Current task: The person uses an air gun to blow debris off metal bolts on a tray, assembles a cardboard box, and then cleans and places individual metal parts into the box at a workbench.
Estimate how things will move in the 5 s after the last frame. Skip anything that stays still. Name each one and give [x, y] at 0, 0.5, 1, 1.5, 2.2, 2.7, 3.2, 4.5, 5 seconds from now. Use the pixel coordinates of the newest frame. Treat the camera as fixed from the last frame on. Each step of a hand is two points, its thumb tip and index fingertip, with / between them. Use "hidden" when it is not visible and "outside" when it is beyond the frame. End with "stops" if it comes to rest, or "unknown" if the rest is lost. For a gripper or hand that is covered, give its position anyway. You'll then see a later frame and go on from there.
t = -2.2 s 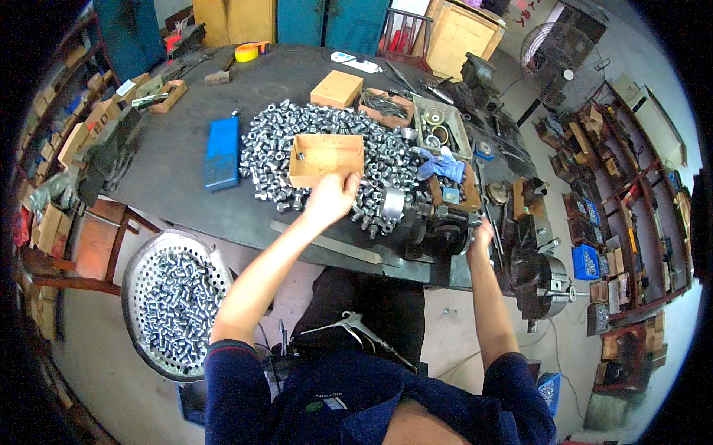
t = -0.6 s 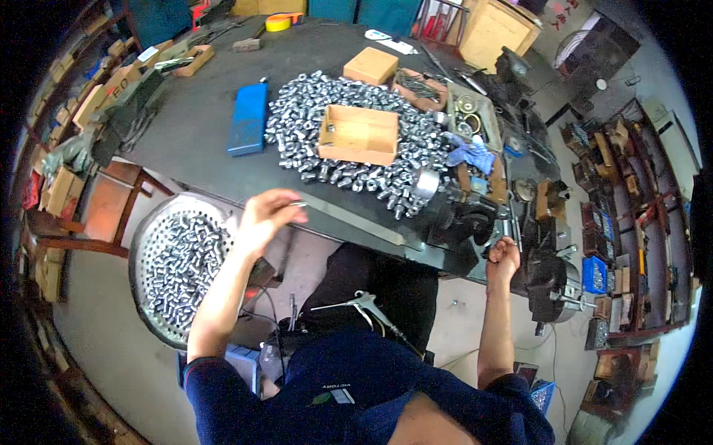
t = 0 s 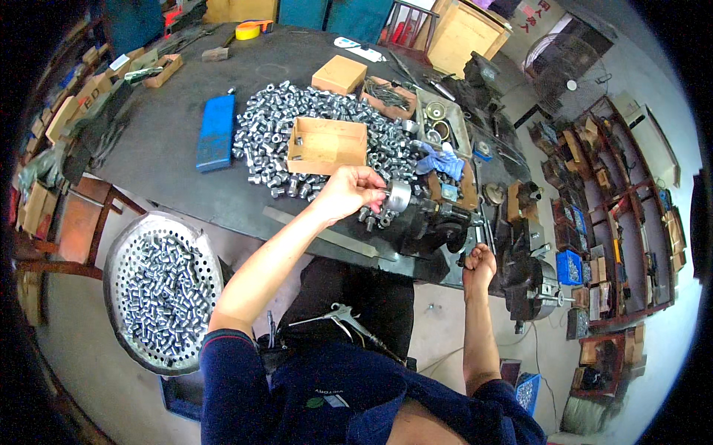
metal crank handle: [470, 241] [481, 219] [469, 239] [481, 214] [477, 210] [470, 237] [470, 238] [473, 240] [475, 215]
left hand: [384, 195]/[385, 190] [383, 185]/[375, 200] [386, 185]/[375, 194] [382, 182]/[370, 194] [331, 143]/[321, 140] [204, 259]/[199, 252] [209, 296]/[207, 287] [385, 195]/[387, 189] [384, 182]/[376, 198]
right hand: [488, 245]/[481, 245] [505, 196]/[498, 195] [484, 242]/[477, 243] [504, 200]/[499, 197] [501, 197]/[495, 193] [484, 241]/[478, 239] [483, 241]/[477, 238] [493, 244]/[487, 245] [493, 196]/[487, 193]

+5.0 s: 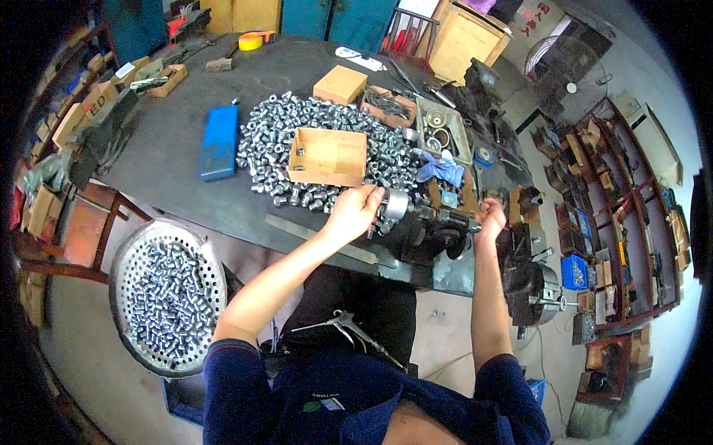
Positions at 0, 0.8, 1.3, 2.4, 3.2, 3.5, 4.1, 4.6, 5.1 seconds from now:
metal crank handle: [476, 222] [472, 226] [477, 251] [473, 245] [469, 246] [474, 246] [476, 228] [470, 243] [481, 240]
left hand: [383, 191]/[376, 207] [384, 191]/[373, 203] [377, 190]/[366, 204] [211, 296]/[206, 293] [381, 199]/[384, 197] [382, 204]/[385, 198] [385, 192]/[379, 210] [385, 190]/[377, 204] [380, 190]/[371, 209]
right hand: [494, 203]/[488, 200] [477, 218]/[470, 219] [500, 251]/[495, 250] [484, 247]/[478, 244] [485, 250]/[479, 250] [496, 250]/[489, 251] [485, 214]/[478, 212] [480, 245]/[475, 244] [511, 239]/[503, 239]

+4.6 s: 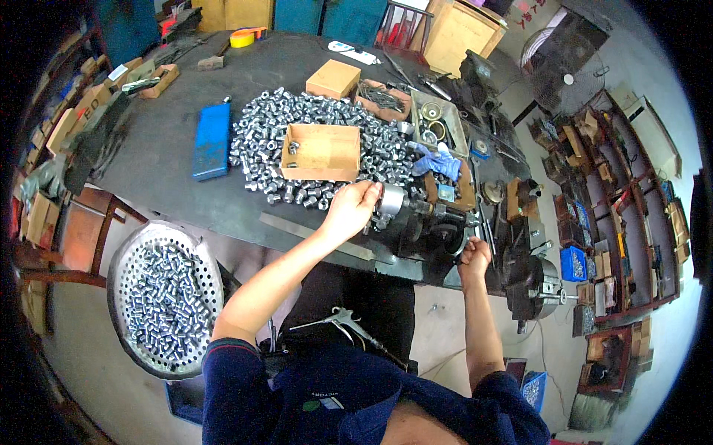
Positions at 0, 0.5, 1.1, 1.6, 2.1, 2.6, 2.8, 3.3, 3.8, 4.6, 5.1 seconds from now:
metal crank handle: [467, 236] [478, 233] [479, 211] [473, 233] [465, 238] [464, 235] [467, 235] [467, 237] [478, 237] [467, 238] [477, 215]
small silver metal fitting: [379, 196] [376, 195] [321, 148] [326, 155] hidden hidden hidden hidden hidden hidden hidden
small silver metal fitting: hidden hidden hidden hidden hidden [200, 247] [287, 229] [375, 194] stops
left hand: [379, 184]/[371, 199] [373, 184]/[365, 204] [317, 151]/[310, 138] [184, 276]/[181, 270] [197, 285]/[190, 288] [210, 263]/[206, 260] [290, 228]/[289, 222] [373, 191]/[377, 189] [375, 193]/[377, 190] [377, 187]/[368, 195] [374, 185]/[363, 195]
right hand: [477, 237]/[472, 237] [509, 231]/[501, 232] [502, 199]/[496, 196] [480, 235]/[475, 234] [480, 238]/[476, 237] [477, 240]/[472, 239] [480, 241]/[474, 240] [480, 242]/[475, 242] [503, 233]/[496, 234] [483, 240]/[477, 241] [497, 195]/[491, 194]

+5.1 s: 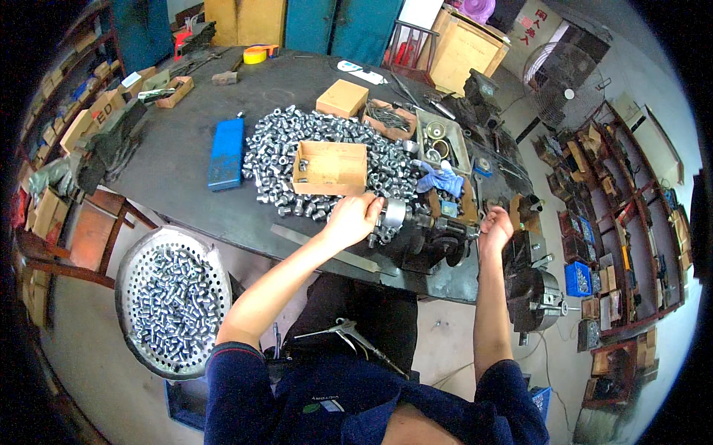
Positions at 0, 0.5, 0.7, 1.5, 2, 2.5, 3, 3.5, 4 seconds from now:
metal crank handle: [480, 231] [474, 235] [472, 228] [471, 253] [470, 252] [469, 251] [468, 252] [471, 252] [476, 255]
small silver metal fitting: [382, 209] [356, 177] hidden hidden hidden hidden hidden hidden hidden
small silver metal fitting: hidden hidden hidden hidden hidden hidden [205, 262] [381, 209] [383, 210]
left hand: [381, 201]/[370, 210] [355, 172]/[345, 174] [331, 164]/[322, 154] [207, 285]/[205, 281] [204, 281]/[200, 278] [205, 290]/[203, 285] [204, 271]/[205, 270] [375, 211]/[378, 206] [379, 212]/[383, 206]
right hand: [500, 212]/[494, 210] [477, 231]/[473, 228] [491, 209]/[486, 207] [481, 255]/[477, 252] [481, 256]/[477, 255] [482, 256]/[477, 255] [482, 256]/[477, 255] [483, 256]/[479, 256] [492, 260]/[489, 258]

